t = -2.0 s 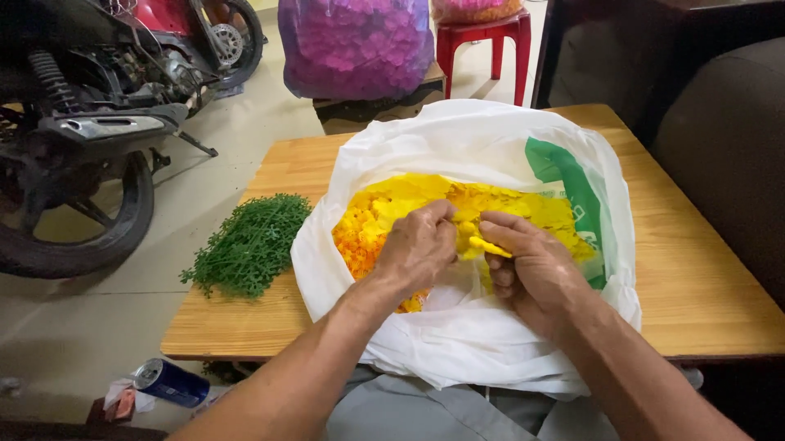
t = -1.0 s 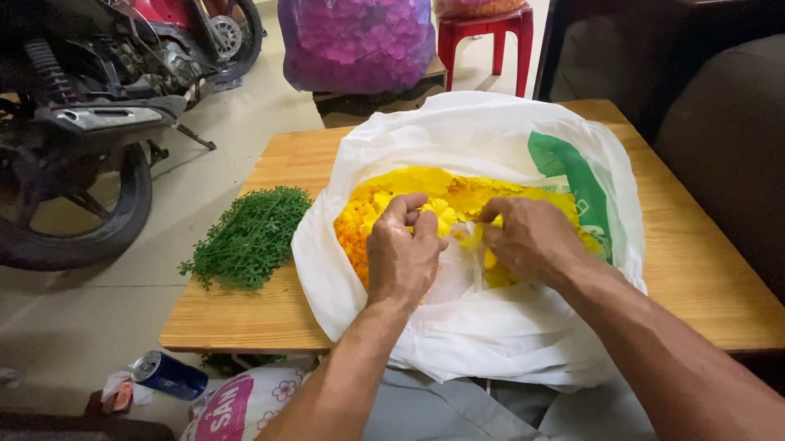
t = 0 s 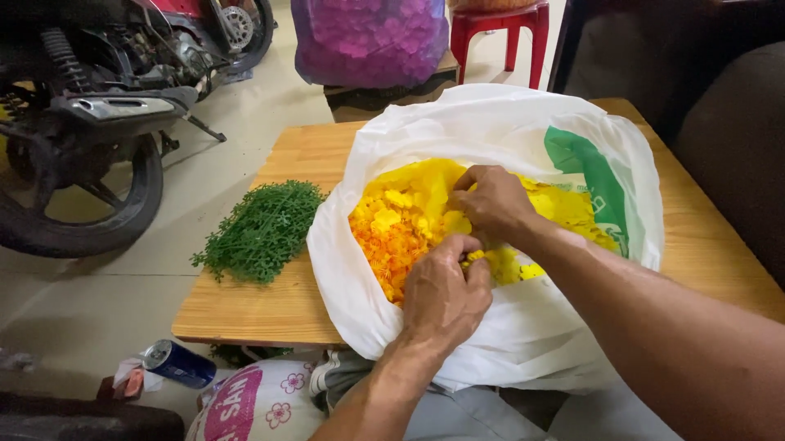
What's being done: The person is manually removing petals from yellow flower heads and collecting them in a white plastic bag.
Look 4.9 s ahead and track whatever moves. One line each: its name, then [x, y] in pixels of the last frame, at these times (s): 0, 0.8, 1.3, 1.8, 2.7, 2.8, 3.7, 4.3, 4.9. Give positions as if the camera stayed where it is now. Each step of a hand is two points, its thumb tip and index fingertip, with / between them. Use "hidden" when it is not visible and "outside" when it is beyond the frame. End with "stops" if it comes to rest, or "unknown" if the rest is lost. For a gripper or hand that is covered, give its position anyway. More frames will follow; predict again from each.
stack of yellow fabric petals: [456, 218] [468, 231] [469, 238] [494, 253] [495, 249] [491, 250] [464, 236] [474, 249] [493, 241]
left hand: [479, 263]/[480, 248] [449, 248]/[447, 239] [454, 252]/[449, 239] [453, 240]/[440, 212] [494, 219]/[488, 246] [488, 234]/[483, 262] [463, 230]/[468, 239] [447, 227]/[459, 253] [449, 222]/[461, 258]
right hand: [441, 199]/[448, 191] [461, 216]/[463, 219] [468, 228]/[463, 227] [476, 230]/[473, 238] [484, 207]/[498, 232] [485, 208]/[493, 233] [454, 282]/[446, 264] [472, 234]/[474, 252] [503, 218]/[500, 242]

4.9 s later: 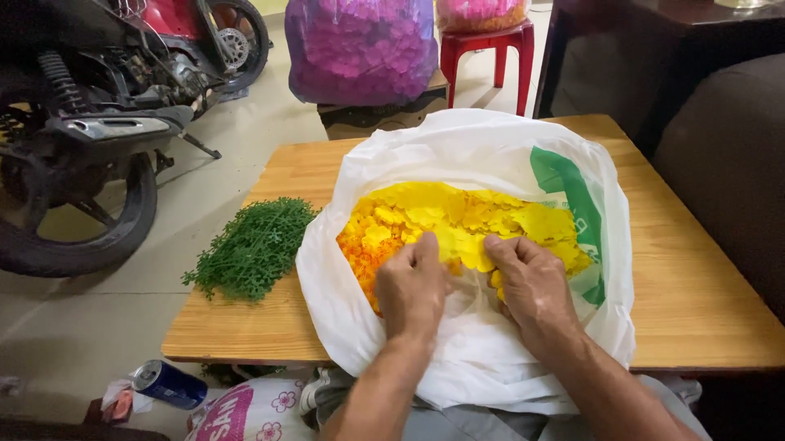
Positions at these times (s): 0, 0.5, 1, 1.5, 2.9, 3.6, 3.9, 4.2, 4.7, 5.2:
stack of yellow fabric petals: [480, 256] [478, 252] [480, 268] [480, 262] [470, 262] [470, 260] [469, 254] [479, 269] [494, 276] [486, 275]
left hand: [436, 238]/[449, 272] [461, 211]/[443, 224] [458, 236]/[461, 273] [452, 216]/[448, 259] [439, 220]/[441, 251] [419, 194]/[400, 175] [450, 210]/[439, 216] [471, 249]/[461, 275] [469, 245]/[469, 268] [460, 240]/[462, 261]
right hand: [489, 233]/[486, 256] [489, 232]/[485, 256] [474, 238]/[472, 260] [472, 242]/[479, 266] [470, 252]/[472, 270] [469, 249]/[471, 265] [477, 244]/[473, 263] [476, 236]/[473, 265] [486, 254]/[490, 281] [477, 242]/[479, 270]

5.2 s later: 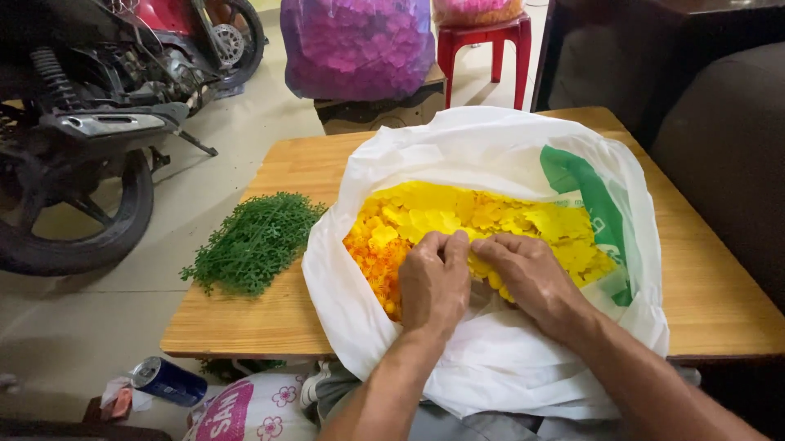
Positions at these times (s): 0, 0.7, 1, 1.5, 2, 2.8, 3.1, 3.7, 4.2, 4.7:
stack of yellow fabric petals: [486, 267] [480, 249] [481, 248] [486, 247] [530, 232] [517, 232] [511, 232] [490, 241] [528, 227] [519, 230]
left hand: [459, 231]/[461, 254] [438, 209]/[444, 211] [419, 195]/[422, 187] [427, 211]/[433, 225] [474, 250]/[463, 230] [418, 190]/[415, 210] [408, 198]/[409, 195] [458, 204]/[432, 191] [487, 258]/[484, 230] [454, 232]/[454, 218]
right hand: [476, 234]/[478, 262] [485, 224]/[481, 250] [485, 224]/[478, 248] [488, 219]/[482, 245] [534, 216]/[527, 234] [519, 215]/[516, 236] [514, 216]/[509, 236] [495, 219]/[496, 239] [529, 210]/[529, 231] [525, 212]/[521, 235]

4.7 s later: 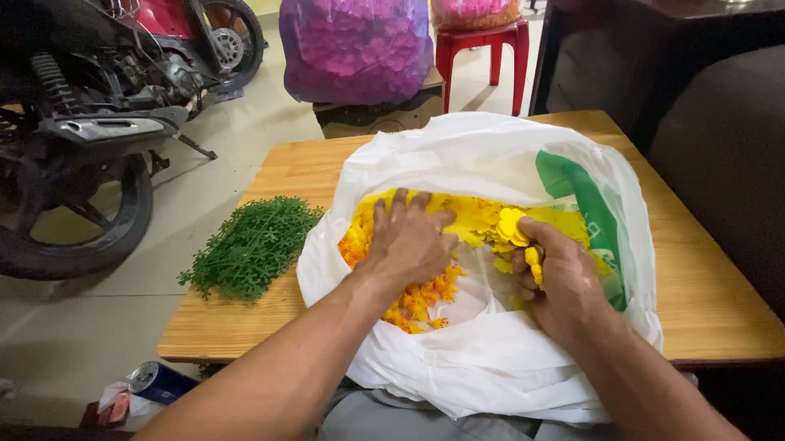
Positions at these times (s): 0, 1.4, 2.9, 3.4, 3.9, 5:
white plastic bag: [481, 262] [481, 262] [481, 262] [487, 253] [489, 260] [470, 251]
stack of yellow fabric petals: [518, 234] [481, 251] [490, 245] [492, 245] [493, 249] [532, 157]
left hand: [452, 237]/[452, 222] [448, 219]/[452, 242] [423, 176]/[417, 217] [438, 175]/[427, 182] [437, 150]/[436, 150] [432, 134]/[425, 128]
right hand: [523, 216]/[519, 239] [481, 238]/[481, 253] [479, 238]/[484, 250] [480, 234]/[484, 247] [480, 242]/[484, 252] [520, 149]/[522, 161]

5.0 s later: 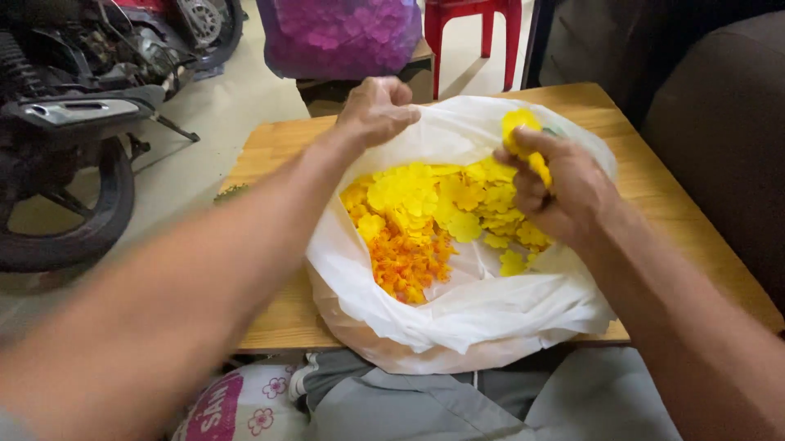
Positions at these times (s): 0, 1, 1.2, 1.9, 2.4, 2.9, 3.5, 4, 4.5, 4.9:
stack of yellow fabric petals: [525, 137] [472, 235] [470, 236] [480, 231] [483, 231] stops
left hand: [420, 113]/[413, 107] [452, 205]/[449, 229] [431, 206]/[435, 231] [415, 170]/[424, 202] [426, 188]/[421, 179] [423, 160]/[414, 155] [420, 179]/[426, 215] [420, 181]/[392, 190] [377, 149]/[371, 170] [389, 159]/[375, 173]
right hand: [512, 129]/[514, 142] [467, 206]/[465, 230] [471, 202]/[467, 226] [463, 218]/[464, 233] [463, 215]/[468, 227] [468, 216]/[471, 231] [473, 207]/[468, 227] [478, 209]/[473, 227] stops

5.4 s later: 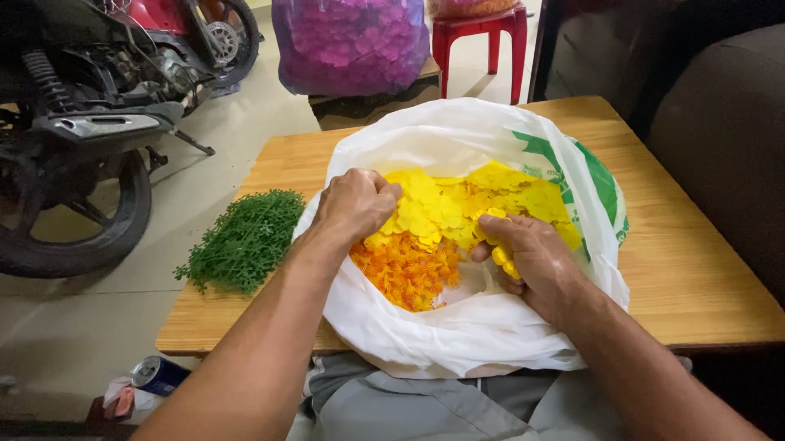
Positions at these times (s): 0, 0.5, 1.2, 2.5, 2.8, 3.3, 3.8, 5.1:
stack of yellow fabric petals: [493, 234] [521, 226] [511, 227] [516, 266] [485, 245] [483, 246] [489, 249] [492, 253]
left hand: [394, 194]/[397, 196] [463, 234]/[463, 228] [398, 187]/[396, 180] [448, 211]/[452, 245] [423, 177]/[420, 208] [399, 172]/[396, 183] [477, 224]/[466, 235] [478, 219]/[471, 235]
right hand: [486, 210]/[482, 231] [527, 202]/[509, 218] [509, 209]/[500, 224] [485, 217]/[479, 241] [479, 230]/[480, 241] [479, 233]/[478, 244] [492, 211]/[483, 232] [488, 217]/[480, 240]

